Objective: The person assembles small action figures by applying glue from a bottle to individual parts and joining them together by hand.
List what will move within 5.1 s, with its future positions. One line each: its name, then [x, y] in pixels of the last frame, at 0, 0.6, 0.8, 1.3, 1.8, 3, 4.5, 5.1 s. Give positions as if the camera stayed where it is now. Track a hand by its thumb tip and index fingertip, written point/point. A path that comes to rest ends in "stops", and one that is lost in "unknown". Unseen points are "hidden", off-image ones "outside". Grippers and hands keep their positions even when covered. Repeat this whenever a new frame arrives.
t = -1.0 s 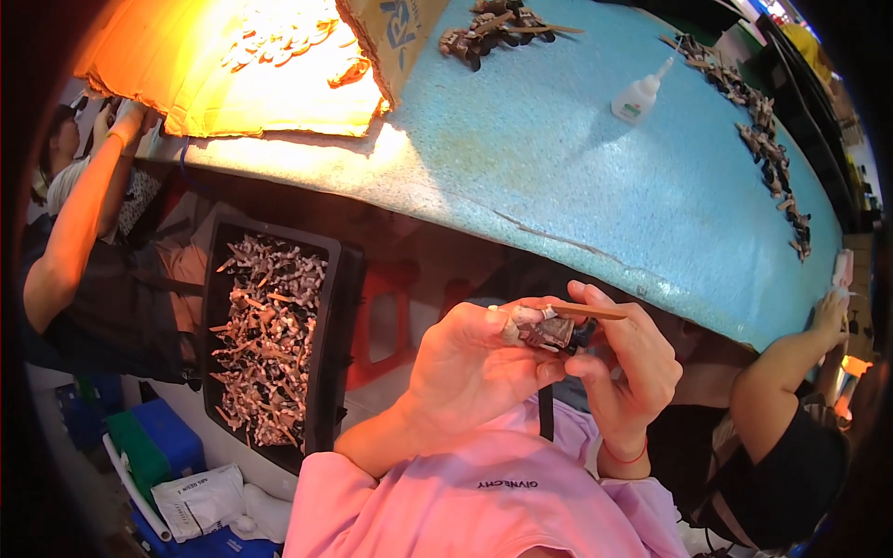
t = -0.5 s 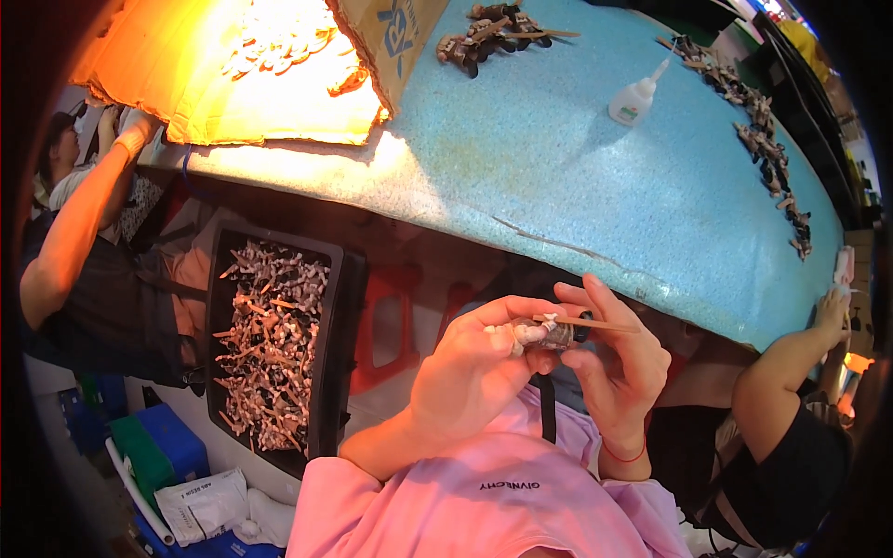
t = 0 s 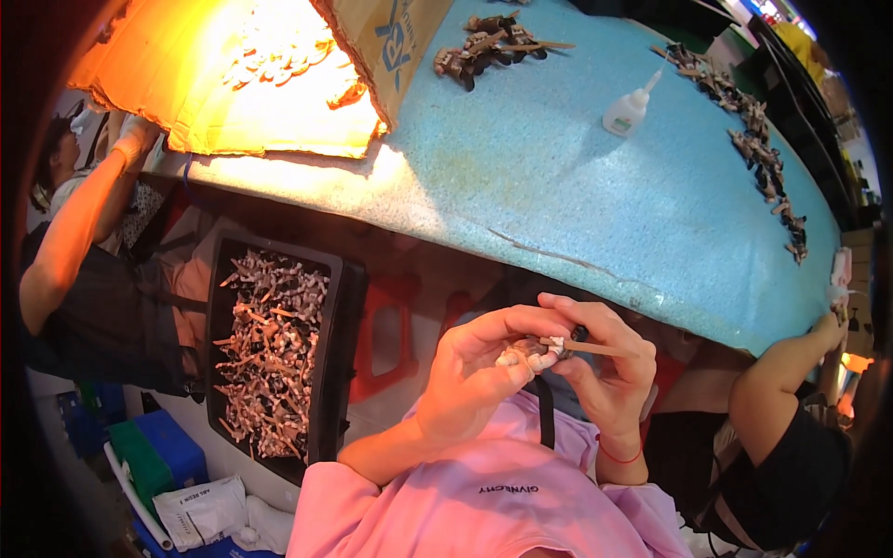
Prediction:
left hand: [529, 368]/[557, 326] [536, 381]/[565, 337] [536, 381]/[564, 340] [532, 382]/[563, 341] [529, 385]/[562, 345] [523, 388]/[560, 346] [515, 394]/[553, 353] [517, 398]/[556, 352]
right hand: [540, 367]/[558, 304] [545, 366]/[561, 308] [546, 366]/[562, 309] [542, 369]/[561, 311] [540, 370]/[558, 316] [538, 370]/[557, 316] [539, 371]/[546, 321] [538, 371]/[556, 319]

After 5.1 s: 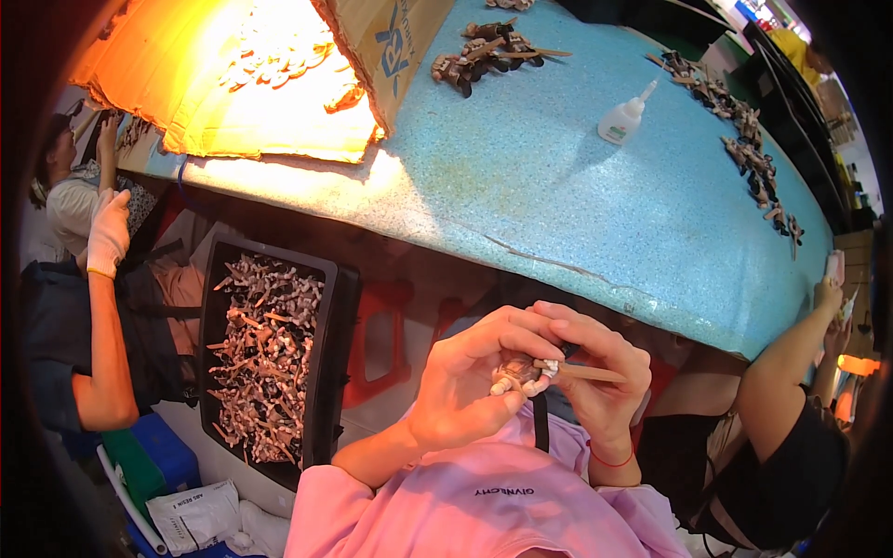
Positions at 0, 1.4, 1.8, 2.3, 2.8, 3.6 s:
small action figure with sword: [525, 374] [534, 355] [536, 348] [548, 355] [551, 333] [667, 249]
left hand: [514, 402]/[552, 358] [496, 357]/[547, 337] [500, 344]/[542, 328] [520, 371]/[559, 339] [493, 305]/[522, 353] [495, 323]/[544, 326]
right hand: [534, 376]/[552, 325] [529, 384]/[553, 336] [531, 379]/[557, 335] [542, 382]/[562, 330] [559, 380]/[580, 343] [686, 243]/[679, 248]

